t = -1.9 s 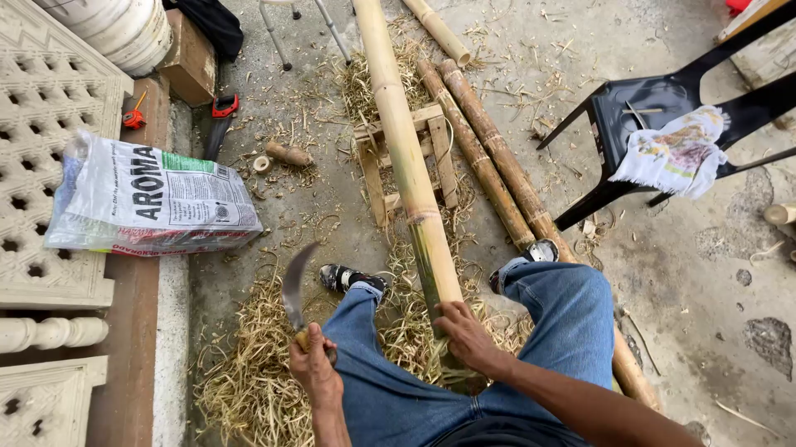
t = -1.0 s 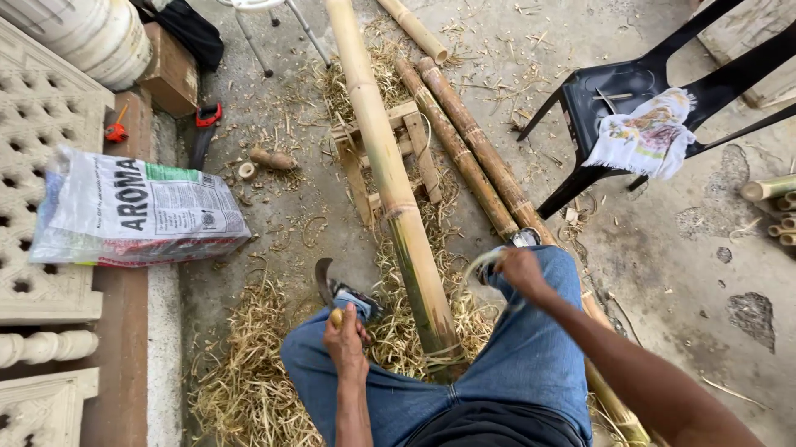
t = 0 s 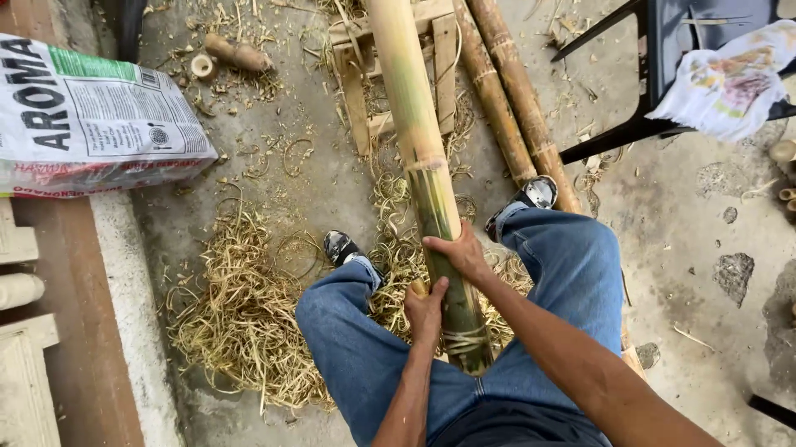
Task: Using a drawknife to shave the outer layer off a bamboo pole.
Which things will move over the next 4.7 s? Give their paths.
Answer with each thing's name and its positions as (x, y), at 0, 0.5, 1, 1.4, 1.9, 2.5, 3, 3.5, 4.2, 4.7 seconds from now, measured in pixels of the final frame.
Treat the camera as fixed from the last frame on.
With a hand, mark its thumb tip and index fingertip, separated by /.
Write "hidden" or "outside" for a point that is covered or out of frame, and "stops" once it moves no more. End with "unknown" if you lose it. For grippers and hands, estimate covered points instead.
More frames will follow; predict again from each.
curved knife with wooden handle: (419, 288) (342, 268) (354, 247) (345, 219) (453, 230) (417, 135) (424, 174) (425, 179) (438, 218) (433, 178)
large partly shaved green bamboo pole: (414, 118) (427, 121) (415, 136) (415, 135) (415, 114) stops
left hand: (445, 280)/(430, 291) (368, 296)/(354, 302) (371, 288)/(363, 289) (350, 268)/(344, 267) (429, 243)/(409, 258) (405, 149)/(394, 162) (411, 191)/(401, 201) (411, 196)/(403, 207) (422, 229)/(407, 228) (421, 192)/(405, 197)
right hand: (424, 246)/(453, 229) (422, 251)/(461, 229) (423, 265)/(464, 241) (441, 259)/(462, 249) (467, 211)/(469, 210) (435, 133)/(451, 135) (436, 163)/(453, 159) (440, 170)/(453, 168) (459, 216)/(474, 219) (454, 177)/(464, 180)

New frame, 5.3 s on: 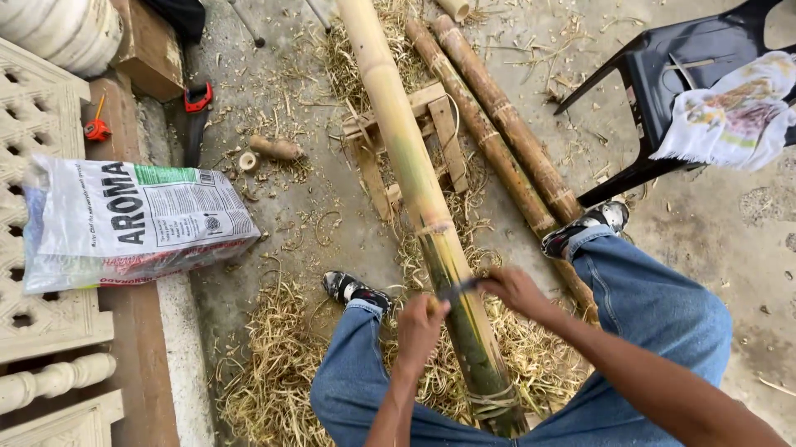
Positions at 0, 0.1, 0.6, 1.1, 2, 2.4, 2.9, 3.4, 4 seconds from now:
curved knife with wooden handle: (455, 291) (448, 247) (454, 264) (460, 281) (447, 254) (442, 233) (446, 242) (485, 360) (455, 248)
left hand: (446, 304)/(436, 315) (434, 265)/(425, 272) (442, 281)/(429, 282) (451, 299)/(436, 301) (431, 263)/(417, 263) (430, 246)/(415, 242) (434, 259)/(420, 258) (473, 361)/(459, 359) (443, 261)/(430, 260)
right hand: (480, 283)/(477, 283) (468, 243)/(470, 243) (477, 267)/(479, 268) (480, 277)/(480, 274) (466, 254)/(465, 250) (459, 233)/(462, 234) (462, 245)/(467, 242) (508, 373)/(505, 367) (473, 247)/(476, 249)

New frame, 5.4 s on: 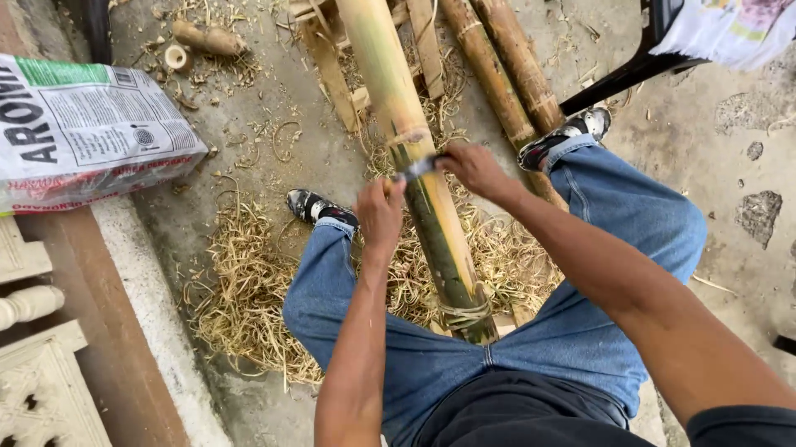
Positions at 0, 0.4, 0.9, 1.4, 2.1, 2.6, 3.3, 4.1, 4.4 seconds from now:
curved knife with wooden handle: (419, 168) (422, 177) (431, 212) (427, 191) (390, 118) (447, 253) (418, 190) (401, 157) (455, 263)
left hand: (402, 183)/(392, 190) (408, 193)/(392, 191) (416, 228)/(405, 234) (410, 205)/(401, 210) (382, 134)/(371, 143) (428, 256)/(417, 259) (405, 203)/(396, 207) (390, 171)/(379, 177) (435, 269)/(422, 269)
right hand: (438, 160)/(443, 163) (444, 171)/(457, 174) (455, 209)/(460, 210) (449, 185)/(465, 193) (409, 115)/(431, 105) (471, 246)/(480, 247) (443, 184)/(456, 185) (423, 151)/(441, 150) (488, 267)/(495, 266)

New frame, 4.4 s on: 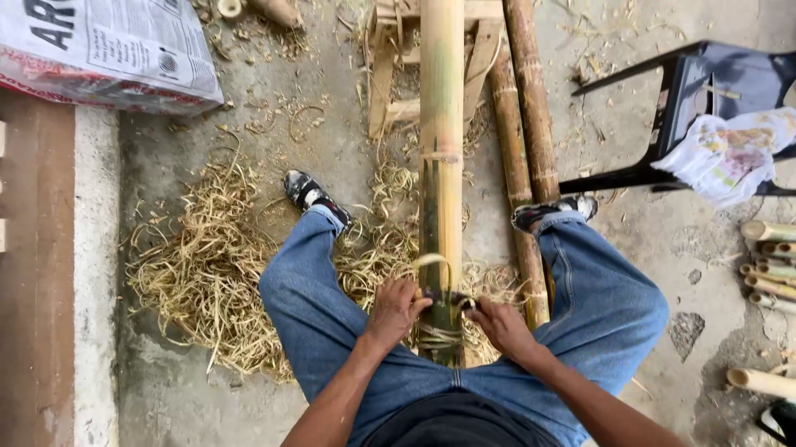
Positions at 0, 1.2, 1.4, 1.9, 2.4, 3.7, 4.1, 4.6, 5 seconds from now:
curved knife with wooden handle: (445, 297) (448, 272) (443, 205) (441, 290) (294, 210) (304, 199) (290, 206) (344, 205) (401, 183)
bunch of curled bamboo shavings: hidden hidden hidden (426, 319) (435, 292) (452, 343) (381, 286) hidden hidden
left hand: (428, 295)/(414, 291) (426, 277)/(413, 282) (425, 215)/(409, 210) (404, 299)/(395, 300) (286, 262)/(300, 271) (294, 249)/(304, 267) (286, 248)/(299, 262) (353, 248)/(354, 250) (397, 207)/(398, 224)
right hand: (473, 312)/(478, 314) (471, 282)/(481, 290) (467, 213)/(481, 211) (475, 309)/(480, 310) (433, 299)/(446, 282) (456, 318)/(439, 327) (396, 313)/(402, 282) (390, 272)/(390, 262) (381, 164)/(397, 167)

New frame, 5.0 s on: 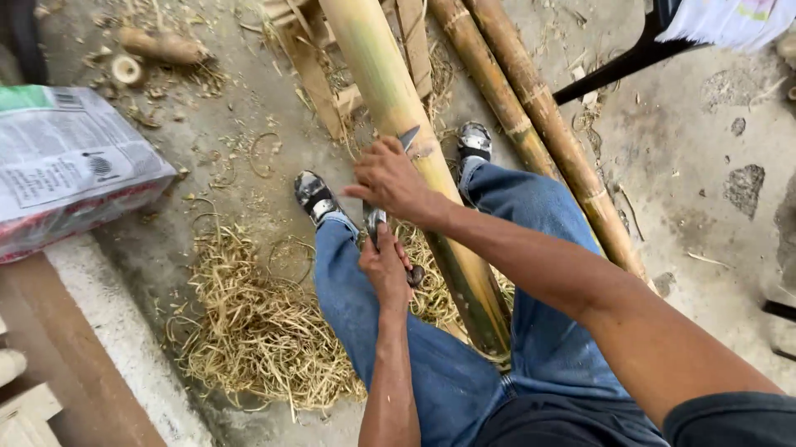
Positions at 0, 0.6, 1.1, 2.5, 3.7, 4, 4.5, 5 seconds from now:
curved knife with wooden handle: (376, 205) (387, 199) (389, 200) (381, 198) (395, 241) (386, 190) (392, 213) (406, 258)
left hand: (385, 229)/(394, 242) (394, 221)/(400, 231) (394, 224)/(398, 237) (389, 216)/(391, 231) (400, 259)/(406, 271) (394, 210)/(393, 222) (396, 238)/(404, 252) (402, 266)/(403, 277)
right hand: (345, 201)/(363, 190) (350, 194)/(375, 202) (352, 196)/(375, 201) (342, 189)/(374, 198) (353, 231)/(378, 237) (346, 184)/(376, 193) (350, 217)/(384, 223) (366, 231)/(394, 238)

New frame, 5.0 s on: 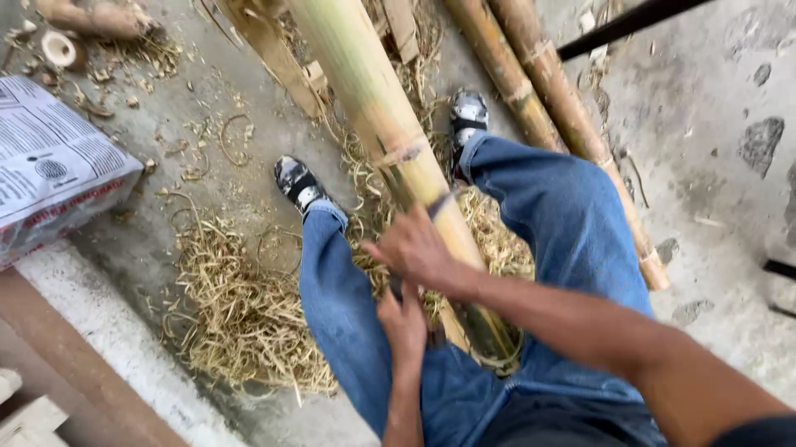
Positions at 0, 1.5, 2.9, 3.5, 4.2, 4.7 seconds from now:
curved knife with wooden handle: (405, 258) (394, 249) (380, 202) (380, 197) (389, 260) (377, 183)
left hand: (401, 266)/(403, 274) (401, 274)/(409, 284) (390, 234)/(393, 244) (386, 225)/(391, 238) (386, 282)/(392, 280) (384, 219)/(392, 231)
right hand: (360, 236)/(391, 240) (348, 252)/(384, 256) (333, 203)/(366, 206) (330, 197)/(364, 204) (344, 253)/(371, 247) (330, 193)/(364, 197)

